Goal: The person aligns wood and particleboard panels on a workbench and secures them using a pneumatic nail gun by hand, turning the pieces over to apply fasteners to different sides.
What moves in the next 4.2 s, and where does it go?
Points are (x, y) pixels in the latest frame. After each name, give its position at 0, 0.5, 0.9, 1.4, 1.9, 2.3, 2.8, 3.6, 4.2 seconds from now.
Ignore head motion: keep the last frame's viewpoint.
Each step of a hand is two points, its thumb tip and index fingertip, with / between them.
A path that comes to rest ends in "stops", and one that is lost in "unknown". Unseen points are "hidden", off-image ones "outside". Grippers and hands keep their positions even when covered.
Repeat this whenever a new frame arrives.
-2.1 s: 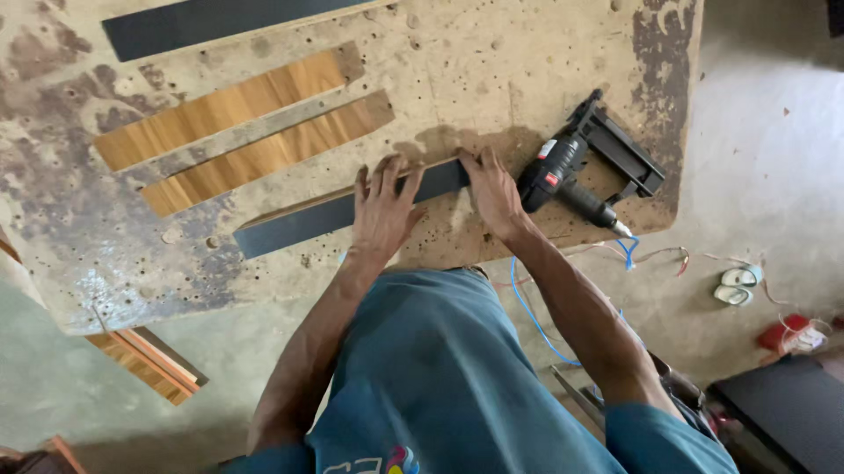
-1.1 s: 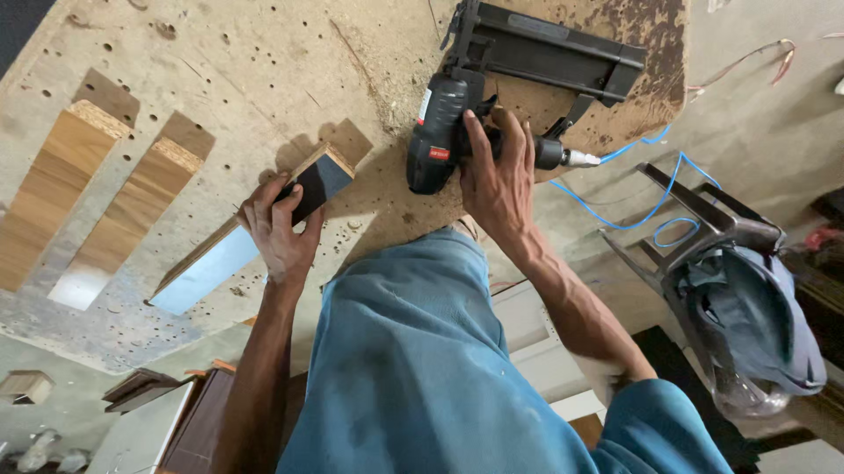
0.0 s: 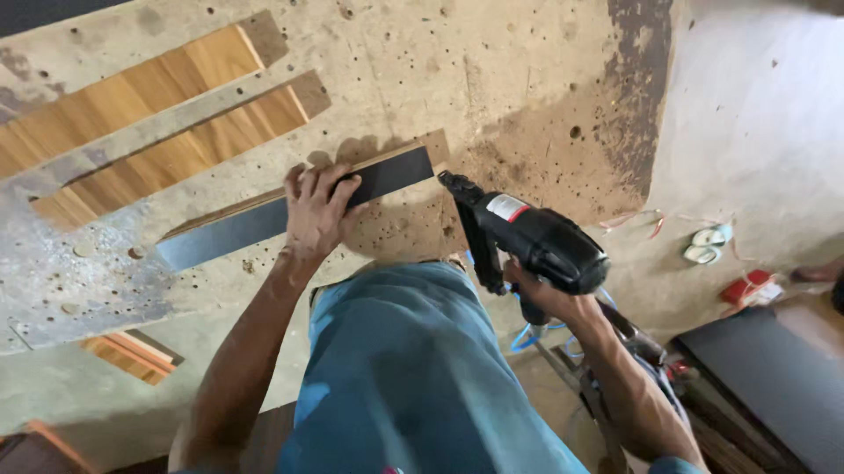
black pneumatic nail gun: (517, 248) (509, 244) (517, 253) (500, 261) (469, 242) (472, 243) (508, 262) (481, 260) (455, 256)
stacked pair of black laminated strips: (297, 211) (315, 217) (314, 224) (309, 210) (307, 212) (311, 212) (324, 212) (373, 192) (371, 183)
left hand: (365, 207)/(353, 178) (379, 212)/(383, 183) (378, 219)/(381, 190) (273, 246)/(271, 227) (261, 250)/(258, 225) (260, 256)/(266, 227) (264, 253)/(274, 227) (315, 240)/(293, 204) (314, 235)/(280, 197)
right hand: (504, 267)/(514, 248) (483, 259)/(491, 249) (486, 269)/(490, 257) (475, 294)/(480, 283) (437, 276)/(440, 269) (445, 275)/(449, 283) (465, 283)/(467, 270) (443, 298)/(459, 287) (422, 298)/(435, 283)

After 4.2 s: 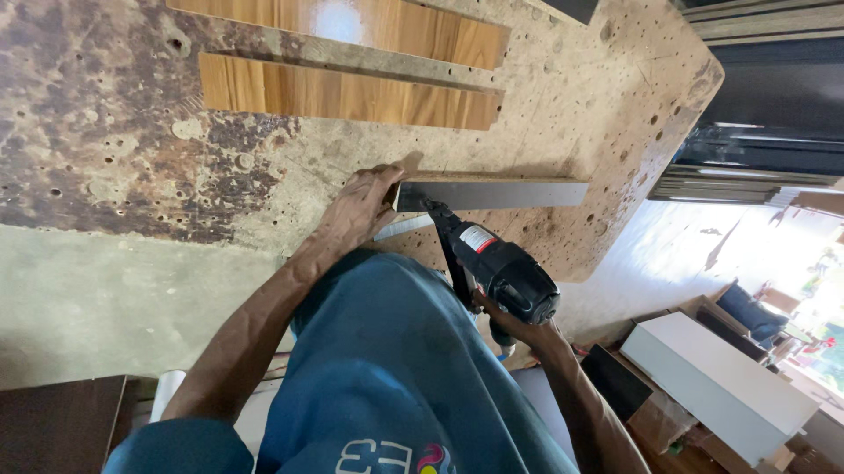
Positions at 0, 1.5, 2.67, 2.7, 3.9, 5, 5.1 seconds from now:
black pneumatic nail gun: (491, 273) (625, 269) (613, 247) (609, 248) (590, 240) (578, 246) (578, 246)
stacked pair of black laminated strips: (491, 194) (464, 180) (464, 180) (464, 180) (464, 180) (322, 190) (321, 191)
black laminated particleboard strip: (570, 8) (570, 8) (570, 8) (570, 8) (570, 8) outside outside
silver strip of nails: (404, 226) (404, 226) (404, 226) (404, 226) (392, 225) (373, 233) (373, 233)
left hand: (394, 212)/(400, 168) (547, 289)/(548, 230) (493, 279)/(493, 237) (493, 280)/(491, 239) (387, 246)/(380, 230) (327, 158)/(314, 140) (323, 164)/(305, 146)
right hand: (477, 300)/(484, 291) (639, 297)/(632, 262) (632, 260)/(624, 229) (628, 260)/(621, 230) (580, 264)/(590, 260) (504, 20)/outside (505, 23)/outside

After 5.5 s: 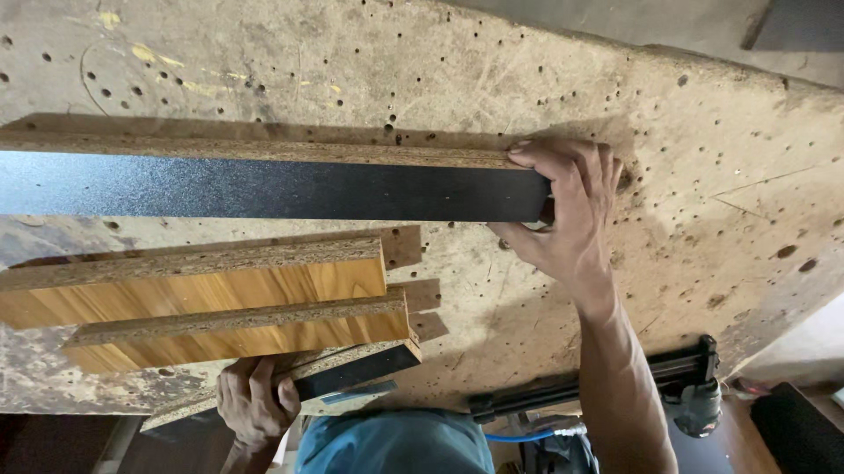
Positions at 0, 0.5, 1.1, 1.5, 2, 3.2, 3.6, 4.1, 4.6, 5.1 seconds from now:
stacked pair of black laminated strips: (293, 390) (297, 387) (296, 388) (285, 422) (288, 455) stops
black laminated particleboard strip: (270, 186) (286, 187) (283, 180) (322, 152) outside outside outside outside outside outside
left hand: (286, 372)/(270, 355) (290, 372)/(275, 356) (292, 375)/(277, 357) (314, 394)/(297, 371) outside outside outside outside outside outside
right hand: (489, 206)/(521, 156) (487, 213)/(520, 153) (490, 200)/(527, 151) (490, 274)/(559, 234) outside outside outside outside outside outside

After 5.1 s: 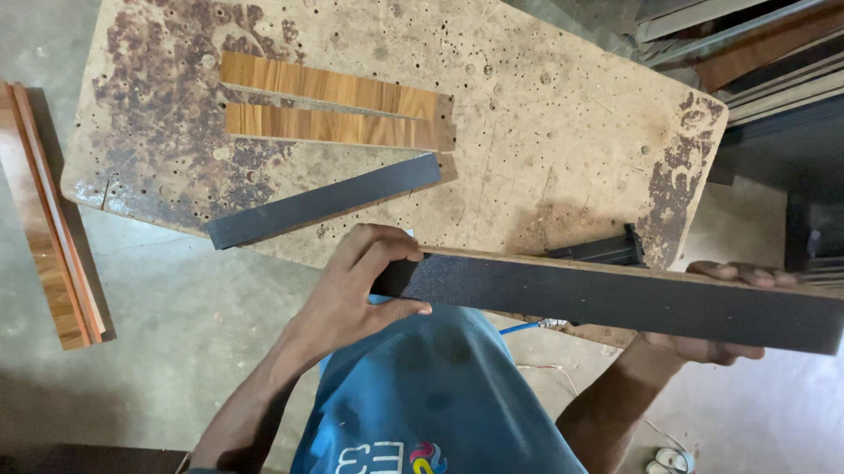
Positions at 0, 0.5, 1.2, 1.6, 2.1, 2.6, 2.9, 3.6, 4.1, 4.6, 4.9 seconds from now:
black laminated particleboard strip: (600, 296) (604, 259) (528, 227) (510, 229) (512, 220) (504, 210) (472, 200) stops
wood-grain laminated strip: (330, 87) (330, 87) (330, 87) (330, 87) (330, 87) (330, 87) (349, 106) (503, 206) (424, 123) (349, 70) (349, 70)
wood-grain laminated strip: (332, 126) (332, 126) (332, 126) (332, 126) (332, 126) (332, 126) (332, 126) (332, 126) (332, 126) (356, 134) (425, 175)
left hand: (428, 316)/(416, 253) (431, 249)/(426, 223) (440, 272)/(423, 236) (434, 277)/(423, 243) (438, 279)/(426, 250) (364, 153)/(365, 135) (352, 133)/(348, 91) (466, 255)/(455, 230) (410, 155)/(393, 110) (369, 163)/(368, 120) (409, 214)/(396, 191)
right hand: (752, 356)/(783, 288) (676, 332)/(730, 274) (622, 208)/(610, 201) (583, 198)/(565, 195) (574, 184)/(559, 184) (564, 183)/(566, 187) (552, 186)/(575, 169) (488, 241)/(495, 222) (492, 236)/(502, 203) (489, 272)/(491, 249) (460, 259)/(470, 232)

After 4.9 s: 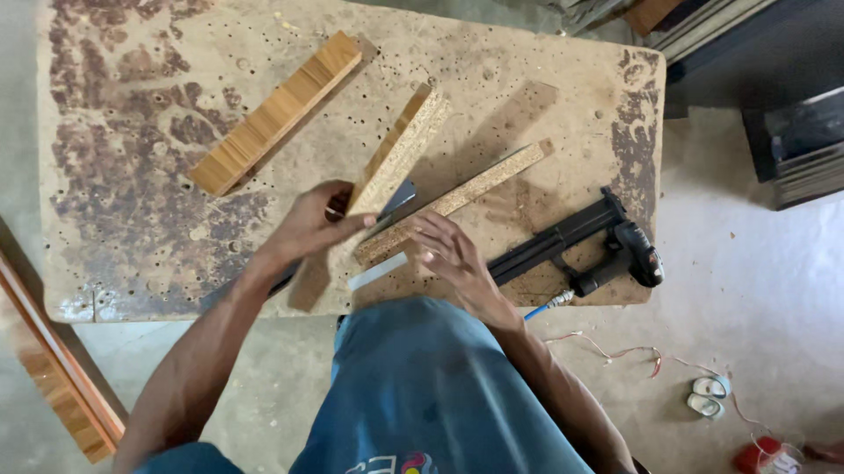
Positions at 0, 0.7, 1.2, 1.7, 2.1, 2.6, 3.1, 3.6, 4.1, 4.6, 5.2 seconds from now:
black pneumatic nail gun: (596, 244) (596, 244) (596, 244) (596, 244) (596, 244) (596, 244) (593, 226) (628, 244) (716, 268) (668, 253) (666, 256)
wood-grain laminated strip: (376, 184) (417, 232) (444, 228) (324, 156) (327, 140) stops
silver strip of nails: (377, 271) (377, 271) (377, 271) (377, 271) (377, 271) (377, 271) (388, 255) (388, 255) (412, 254) (670, 239) (672, 213)
left hand: (370, 227)/(353, 207) (412, 267)/(400, 234) (422, 275)/(403, 226) (373, 177)/(357, 153) (389, 249)/(392, 225) (422, 264)/(427, 244) (435, 272)/(424, 247) (389, 273)/(384, 256) (410, 267)/(402, 261) (642, 239)/(643, 230) (654, 234)/(661, 218)
right hand: (428, 259)/(431, 230) (429, 241)/(429, 225) (439, 260)/(441, 231) (449, 210)/(465, 205) (442, 196)/(448, 195) (542, 232)/(552, 222) (606, 246)/(617, 249) (631, 255)/(638, 252) (701, 293)/(715, 279) (676, 275)/(673, 273) (675, 278)/(673, 275)

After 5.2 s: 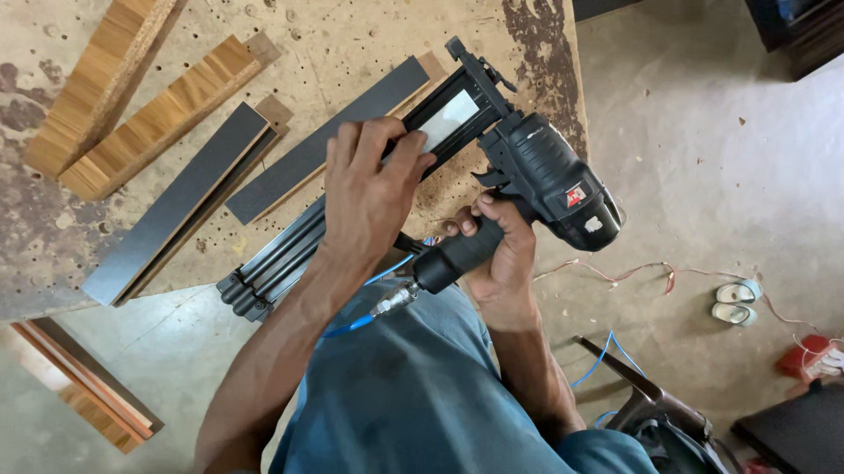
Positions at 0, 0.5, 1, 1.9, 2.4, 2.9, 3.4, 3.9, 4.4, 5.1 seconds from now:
black pneumatic nail gun: (475, 178) (471, 175) (471, 186) (463, 184) (769, 221) (586, 299) (479, 278) (476, 250) (458, 233) (442, 187)
black laminated particleboard strip: (323, 145) (323, 145) (323, 145) (323, 145) (338, 143) (326, 201) (315, 226) (318, 218) (334, 226) (339, 232)
silver strip of nails: (443, 122) (450, 84) (467, 93) hidden hidden hidden hidden hidden hidden hidden
left hand: (427, 154)/(418, 132) (408, 161)/(411, 135) (438, 198)/(430, 146) (247, 220)/(277, 148) (363, 158)/(330, 118) (345, 205)/(335, 173) (342, 217)/(328, 190) (297, 179)/(328, 194) (357, 215)/(346, 189) (352, 223)/(356, 197)
right hand: (486, 202)/(489, 199) (482, 202)/(484, 198) (488, 205)/(488, 205) (480, 211)/(478, 193) (790, 281)/(747, 251) (590, 315)/(592, 300) (489, 299)/(489, 293) (482, 272)/(484, 266) (462, 254)/(465, 243) (445, 214)/(445, 206)

